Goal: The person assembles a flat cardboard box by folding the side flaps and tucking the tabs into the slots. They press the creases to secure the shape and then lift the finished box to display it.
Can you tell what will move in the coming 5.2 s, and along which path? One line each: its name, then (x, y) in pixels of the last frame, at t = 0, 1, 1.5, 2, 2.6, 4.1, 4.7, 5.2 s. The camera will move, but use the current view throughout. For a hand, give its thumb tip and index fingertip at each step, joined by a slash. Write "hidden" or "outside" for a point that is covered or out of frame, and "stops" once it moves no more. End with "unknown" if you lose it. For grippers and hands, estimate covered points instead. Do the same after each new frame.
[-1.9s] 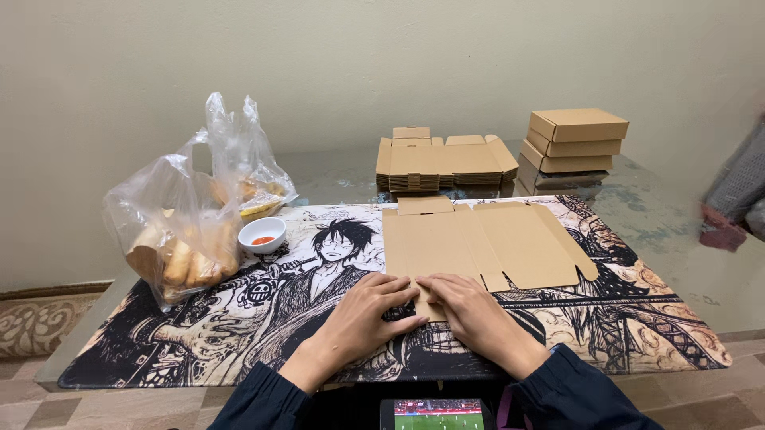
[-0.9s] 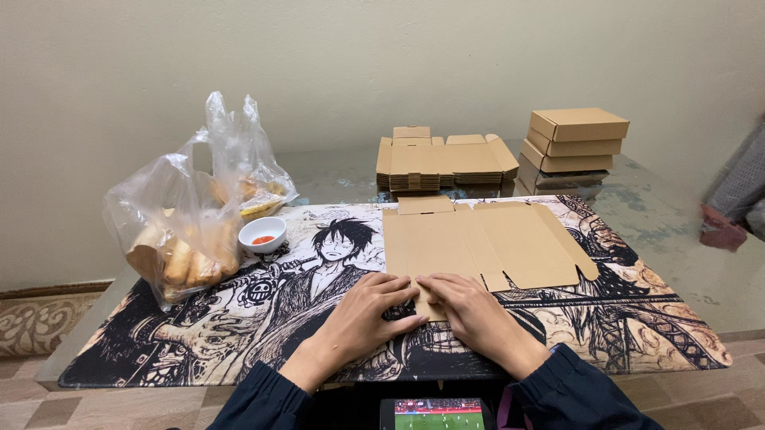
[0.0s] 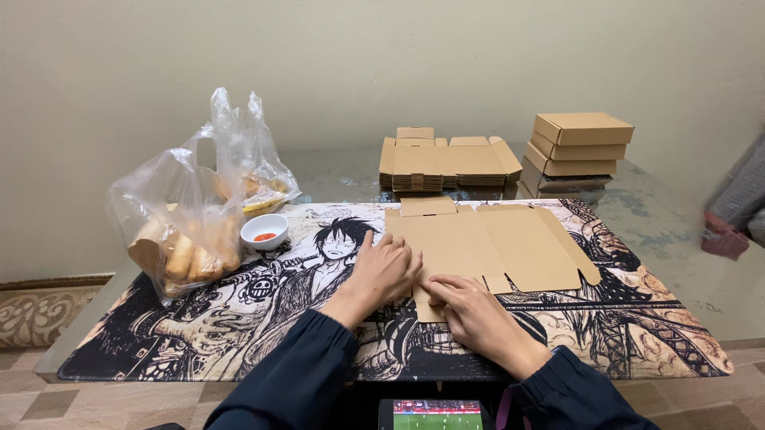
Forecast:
flat brown cardboard box blank: (483, 248) (480, 264) stops
left hand: (422, 262)/(404, 270) (403, 233)/(404, 240) (411, 234)/(393, 224) (420, 234)/(405, 222) (427, 238)/(424, 234) (420, 240)/(421, 241) (434, 239)/(423, 244) (426, 242)/(422, 245)
right hand: (443, 311)/(421, 290) (434, 335)/(416, 325) (438, 248)/(435, 237) (422, 234)/(423, 227) (426, 238)/(417, 227) (426, 237)/(427, 239) (436, 232)/(438, 243) (434, 233)/(434, 241)

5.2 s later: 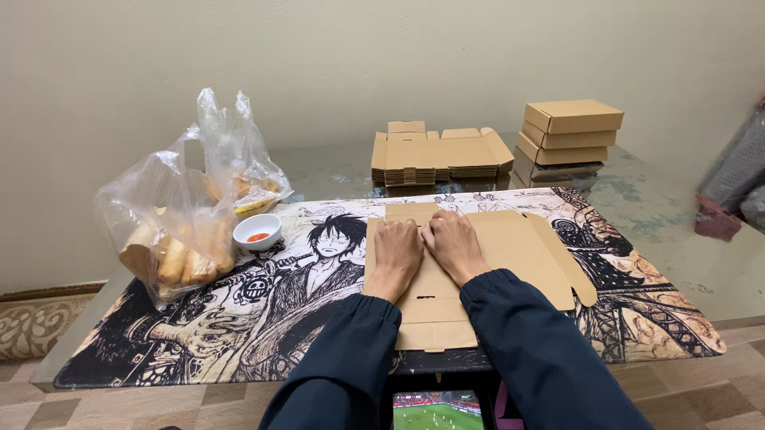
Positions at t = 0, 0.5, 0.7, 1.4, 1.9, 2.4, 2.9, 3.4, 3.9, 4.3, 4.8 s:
flat brown cardboard box blank: (472, 258) (472, 258) (472, 257) (472, 258) (472, 258) (472, 258) (474, 258) (472, 257) (458, 253) (447, 255) (448, 256)
left hand: (419, 235)/(415, 238) (420, 233)/(416, 238) (422, 233)/(416, 237) (422, 235)/(416, 238) (423, 235)/(416, 238) (420, 237)/(415, 240) (415, 237)/(415, 239) (421, 237)/(423, 242) (419, 235)/(410, 240) (429, 236)/(409, 223) (452, 241)/(450, 229)
right hand: (427, 226)/(427, 234) (427, 226)/(427, 234) (428, 226)/(428, 234) (426, 227)/(428, 235) (427, 227)/(428, 235) (425, 228)/(429, 235) (443, 236)/(434, 234) (451, 228)/(453, 234) (434, 231)/(438, 238) (431, 234)/(429, 234) (452, 236)/(441, 227)

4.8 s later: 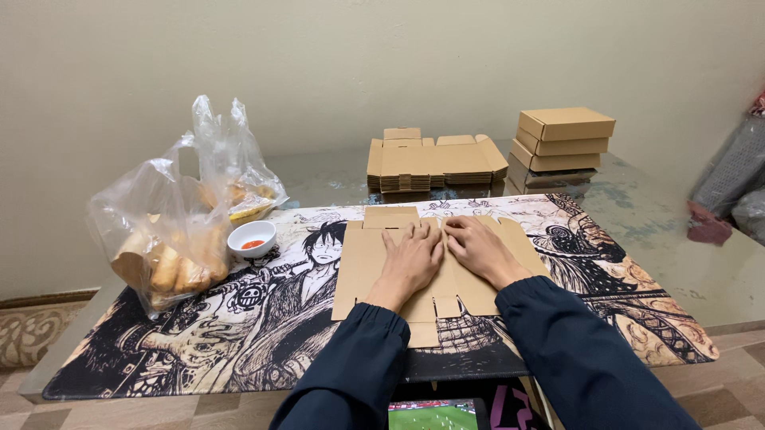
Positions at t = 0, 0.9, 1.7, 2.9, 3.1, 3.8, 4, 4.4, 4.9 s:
right hand: (447, 241)/(436, 232) (458, 234)/(456, 236) (471, 236)/(468, 236) stops

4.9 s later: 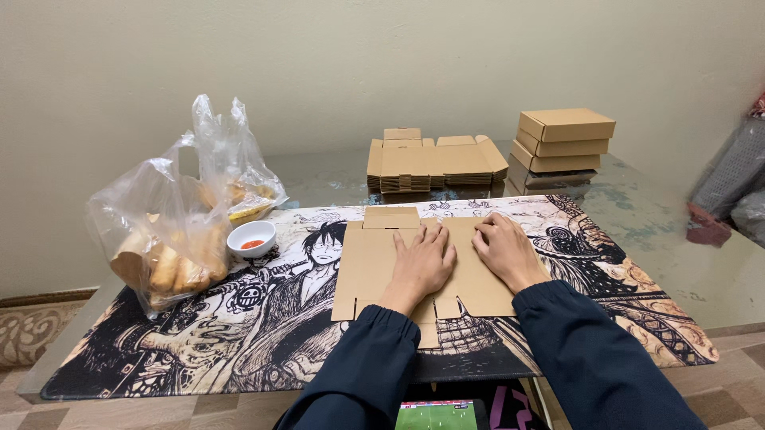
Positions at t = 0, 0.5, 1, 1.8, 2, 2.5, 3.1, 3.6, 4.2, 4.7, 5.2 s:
flat brown cardboard box blank: (442, 263) (442, 262) (442, 263) (442, 262) (442, 262) (443, 263) (442, 262) (442, 263) (442, 262) (441, 262) (422, 264)
left hand: (454, 251)/(447, 235) (454, 251)/(448, 235) (454, 251)/(447, 236) (455, 251)/(448, 235) (455, 251)/(448, 235) (454, 251)/(447, 235) (455, 251)/(448, 235) (454, 251)/(448, 235) (455, 251)/(448, 235) (455, 251)/(448, 236) (441, 249)/(432, 241)
right hand: (476, 237)/(473, 236) (476, 235)/(474, 235) (476, 236)/(474, 236) (476, 236)/(473, 234) (476, 236)/(473, 235) (476, 236)/(473, 235) (476, 236)/(473, 234) (477, 236)/(473, 234) (477, 236)/(474, 234) (474, 236)/(473, 235) (450, 240)/(455, 246)

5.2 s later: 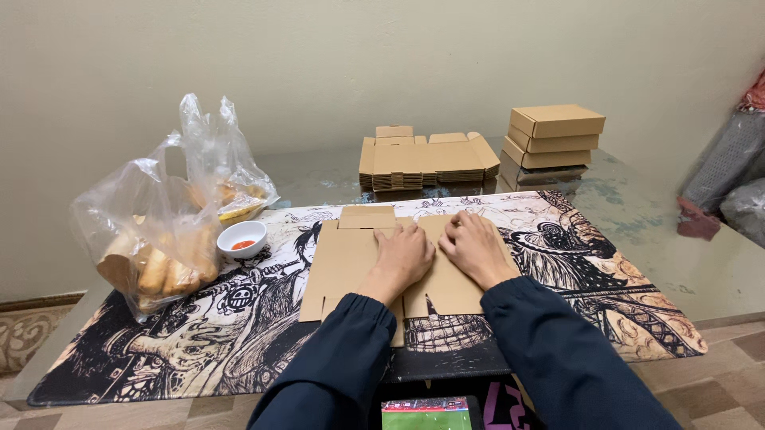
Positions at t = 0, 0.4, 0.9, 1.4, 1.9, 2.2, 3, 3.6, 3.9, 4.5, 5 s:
right hand: (442, 238)/(447, 244) (443, 234)/(446, 241) (441, 238)/(444, 241) (466, 235)/(459, 228) (468, 236)/(468, 232) stops

